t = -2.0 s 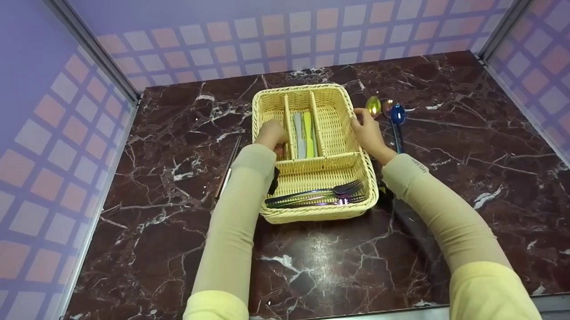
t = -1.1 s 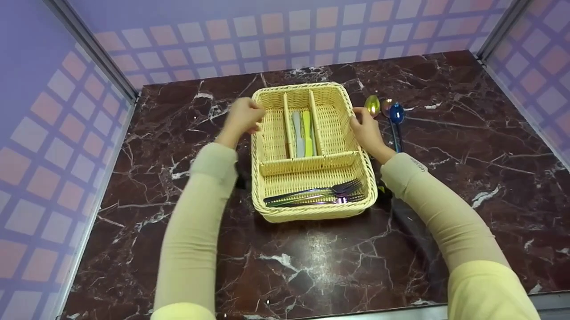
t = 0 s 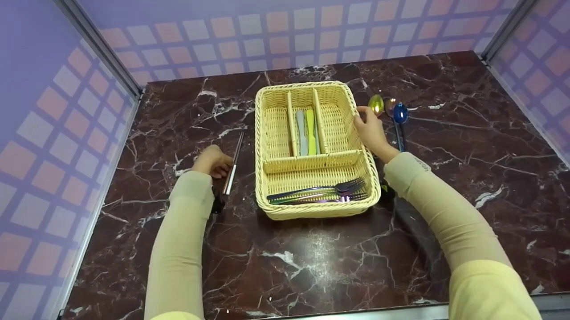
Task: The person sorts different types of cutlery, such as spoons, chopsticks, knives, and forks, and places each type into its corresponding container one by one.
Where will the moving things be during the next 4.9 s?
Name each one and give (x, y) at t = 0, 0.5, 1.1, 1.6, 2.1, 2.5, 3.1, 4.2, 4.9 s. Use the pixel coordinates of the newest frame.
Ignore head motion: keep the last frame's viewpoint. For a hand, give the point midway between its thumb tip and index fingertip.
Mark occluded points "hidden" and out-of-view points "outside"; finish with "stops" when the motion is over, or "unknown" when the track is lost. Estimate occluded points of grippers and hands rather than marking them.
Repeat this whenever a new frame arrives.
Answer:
brown-handled metal chopstick: (228, 165) (232, 159) (230, 145) (254, 137) (277, 128) (286, 131) stops
left hand: (229, 161) (229, 161) (226, 144) (249, 114) (272, 122) (278, 126) (280, 139) (231, 164) (226, 155)

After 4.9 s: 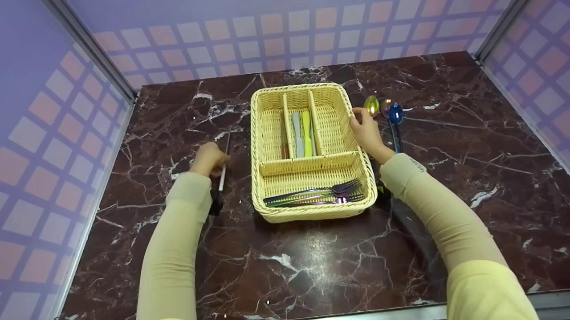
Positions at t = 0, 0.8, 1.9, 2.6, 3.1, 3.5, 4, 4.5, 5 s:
white-handled metal chopstick: (224, 162) (265, 127) (274, 135) stops
blue spoon: (398, 132) (398, 132) (398, 132) (398, 132) (398, 132) (398, 132) (398, 132) (407, 134) (371, 98)
left hand: (222, 158) (261, 116) (271, 145) (260, 116) (254, 116) stops
right hand: (348, 110) (347, 110) (348, 110) (348, 110) (347, 109) (366, 108) (400, 134) (403, 131) (372, 101)

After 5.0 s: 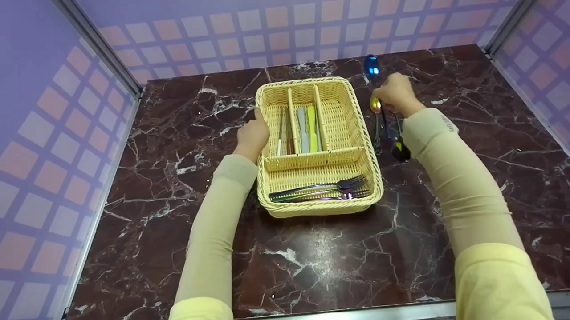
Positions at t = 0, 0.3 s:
blue spoon: (378, 92) (348, 95)
right hand: (378, 96) (350, 93)

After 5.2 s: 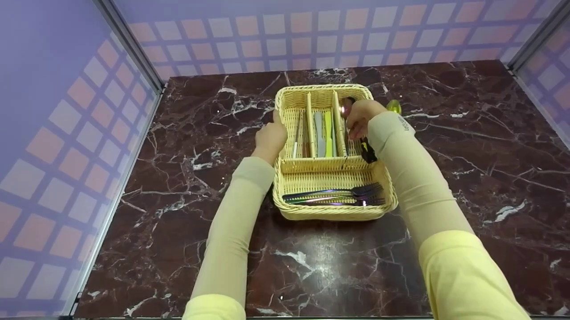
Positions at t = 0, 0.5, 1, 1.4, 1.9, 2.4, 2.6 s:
gold spoon: (393, 127) (393, 127) (393, 127) (394, 130) (396, 131) (398, 116) (392, 104)
right hand: (344, 126) (348, 115) (392, 110) (392, 129) (391, 131) (392, 115) (383, 104)

